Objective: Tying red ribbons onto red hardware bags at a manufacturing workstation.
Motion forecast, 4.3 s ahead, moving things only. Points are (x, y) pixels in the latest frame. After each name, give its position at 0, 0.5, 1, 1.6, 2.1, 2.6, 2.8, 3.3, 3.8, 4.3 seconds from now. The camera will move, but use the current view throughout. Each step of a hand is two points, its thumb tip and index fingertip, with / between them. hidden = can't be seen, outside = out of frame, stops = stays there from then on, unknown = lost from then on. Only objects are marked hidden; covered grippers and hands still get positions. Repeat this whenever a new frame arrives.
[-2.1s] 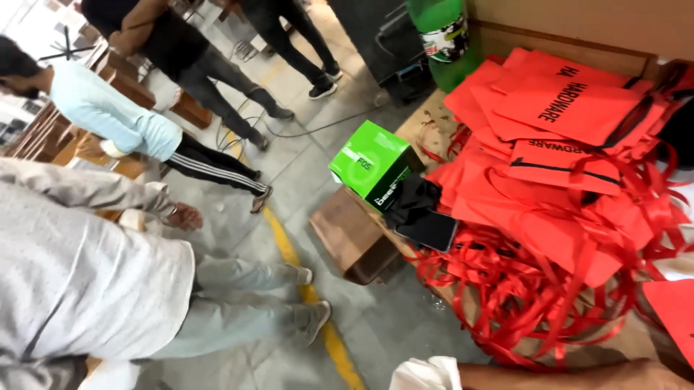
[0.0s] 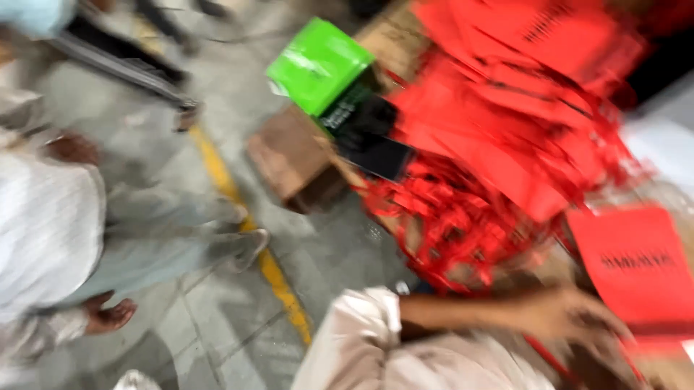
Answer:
red HARDWARE zip pouch: (634, 271) (631, 293) (629, 306) (625, 304) (625, 313) (627, 315) (635, 312) (639, 319) (691, 318) outside
red satin ribbon: (548, 358) (568, 385) (564, 389) (564, 389) outside (555, 389) outside outside outside outside
left hand: (602, 344)/(619, 337) (594, 358)/(606, 353) (592, 369)/(602, 364) (585, 368)/(594, 363) (586, 383)/(597, 372) (581, 355)/(588, 360) (580, 353)/(601, 359) (609, 382)/(611, 358) outside/(646, 388) (673, 343)/(672, 349)

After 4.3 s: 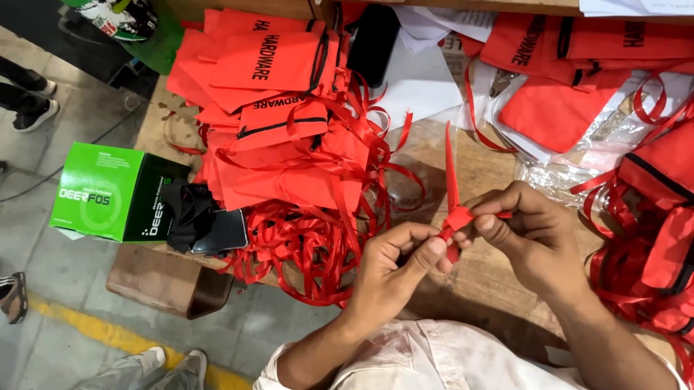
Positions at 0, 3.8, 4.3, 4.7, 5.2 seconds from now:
red HARDWARE zip pouch: (451, 190) (464, 191) (399, 204) (445, 229) (433, 226)
red satin ribbon: (453, 225) (445, 294) (445, 268) (455, 245) (440, 230)
left hand: (438, 244)/(448, 243) (457, 257)/(448, 235) (437, 261)/(450, 235) (455, 248)/(445, 232) (426, 237)/(433, 237)
right hand: (483, 219)/(480, 216) (509, 189)/(500, 186) (470, 230)/(457, 239) (462, 248)/(451, 234) (449, 234)/(456, 218)

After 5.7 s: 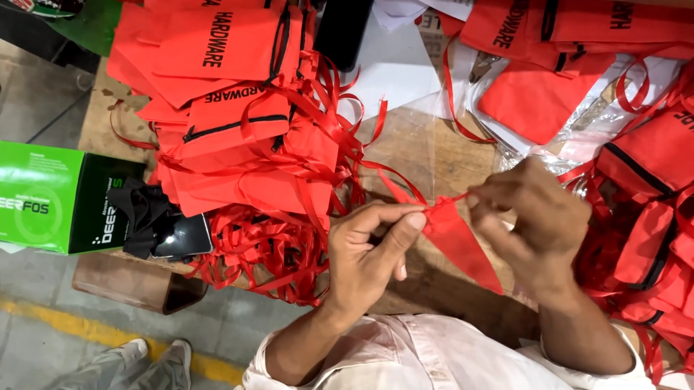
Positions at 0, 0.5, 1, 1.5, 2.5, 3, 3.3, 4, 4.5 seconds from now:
red HARDWARE zip pouch: (453, 238) (414, 219) (423, 203) (461, 203) (475, 209) (442, 217) (452, 244) (498, 175) (467, 59)
red satin ribbon: (439, 206) (440, 207) (442, 210) (449, 214) (444, 221) (440, 213) (447, 220) (468, 232) (424, 215)
left hand: (418, 223)/(423, 214) (424, 218)/(433, 209) (432, 231)/(439, 207) (442, 227)/(444, 213) (435, 226)/(433, 215) (418, 220)/(425, 219) (429, 228)/(435, 216) (417, 276)/(422, 262) (382, 312)/(391, 297)
right hand: (469, 202)/(473, 192) (444, 236)/(447, 227) (460, 221)/(460, 210) (460, 220)/(458, 202) (451, 236)/(452, 214) (450, 231)/(455, 216) (461, 226)/(466, 216) (560, 169)/(537, 146) (465, 119)/(453, 103)

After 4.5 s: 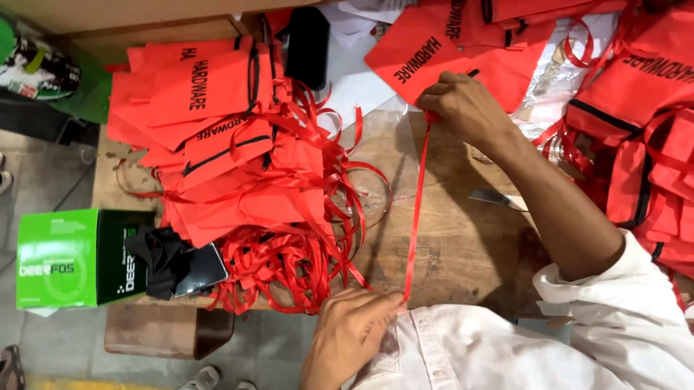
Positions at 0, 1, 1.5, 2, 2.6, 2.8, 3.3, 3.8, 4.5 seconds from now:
red HARDWARE zip pouch: (421, 60) (431, 92) (431, 92) (431, 92) (431, 92) (431, 92) (431, 92) (407, 46) (147, 88)
red satin ribbon: (418, 211) (414, 198) (399, 199) (402, 210) (408, 211) (400, 202) (388, 200) (406, 182) (359, 172)
small blade with taped handle: (499, 199) (471, 248) (433, 279) (437, 246) (442, 243) (537, 218) (471, 206) stops
red satin ribbon: hidden hidden hidden hidden hidden hidden (364, 267) (402, 266) (396, 260)
left hand: (394, 312)/(399, 296) (437, 292)/(446, 233) (423, 278)/(436, 227) (413, 265)/(408, 252) (436, 253)/(421, 250) (420, 247)/(407, 241) (366, 272)/(343, 247) (406, 271)/(376, 237) (403, 264)/(379, 225)
right hand: (440, 113)/(425, 101) (491, 254)/(484, 250) (444, 282)/(437, 275) (453, 255)/(448, 254) (458, 250)/(453, 252) (542, 225)/(538, 229) (503, 195)/(511, 178) (477, 65)/(460, 63) (268, 84)/(230, 84)

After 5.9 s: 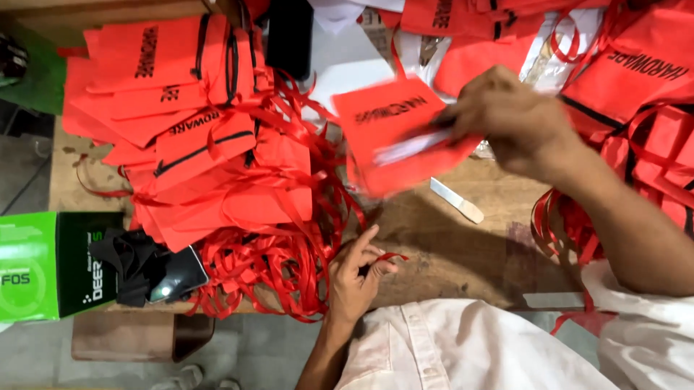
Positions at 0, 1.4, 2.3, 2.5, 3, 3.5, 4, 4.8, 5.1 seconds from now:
red HARDWARE zip pouch: (401, 132) (401, 163) (402, 174) (402, 174) (406, 177) (405, 176) (402, 173) stops
red satin ribbon: (390, 258) (425, 271) (415, 252) (394, 263) (387, 271) (399, 261) (408, 294) stops
left hand: (396, 264)/(374, 226) (410, 223)/(417, 206) (416, 235)/(421, 224) (416, 235)/(421, 226) (423, 243)/(426, 226) (424, 237)/(426, 226) (425, 230)/(425, 220) (422, 232)/(425, 219) (420, 236)/(424, 223)
right hand: (481, 125)/(458, 123) (480, 233)/(471, 239) (446, 209)/(438, 213) (446, 208)/(439, 211) (448, 210)/(440, 214) (449, 216)/(441, 220) (455, 249)/(447, 238) (445, 242)/(449, 231) (444, 242)/(449, 228)

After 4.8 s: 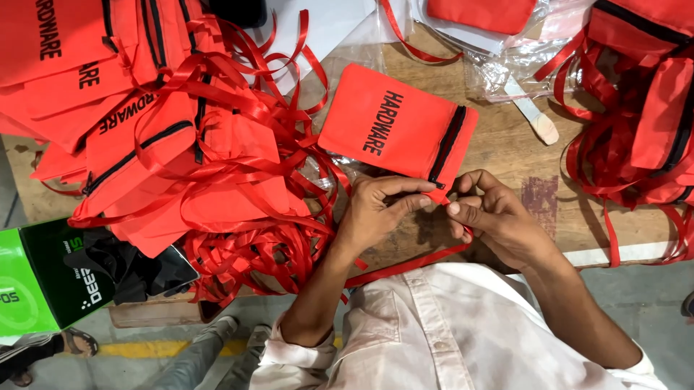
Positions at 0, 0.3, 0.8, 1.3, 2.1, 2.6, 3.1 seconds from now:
red HARDWARE zip pouch: (397, 128) (397, 130) (398, 135) (400, 135) (409, 137) (396, 121) (396, 122)
right hand: (456, 207)/(460, 191) (453, 207)/(460, 188) (449, 211)/(460, 182) (447, 212)/(456, 182) (450, 214)/(454, 176) (442, 220)/(456, 173) (448, 211)/(448, 203)

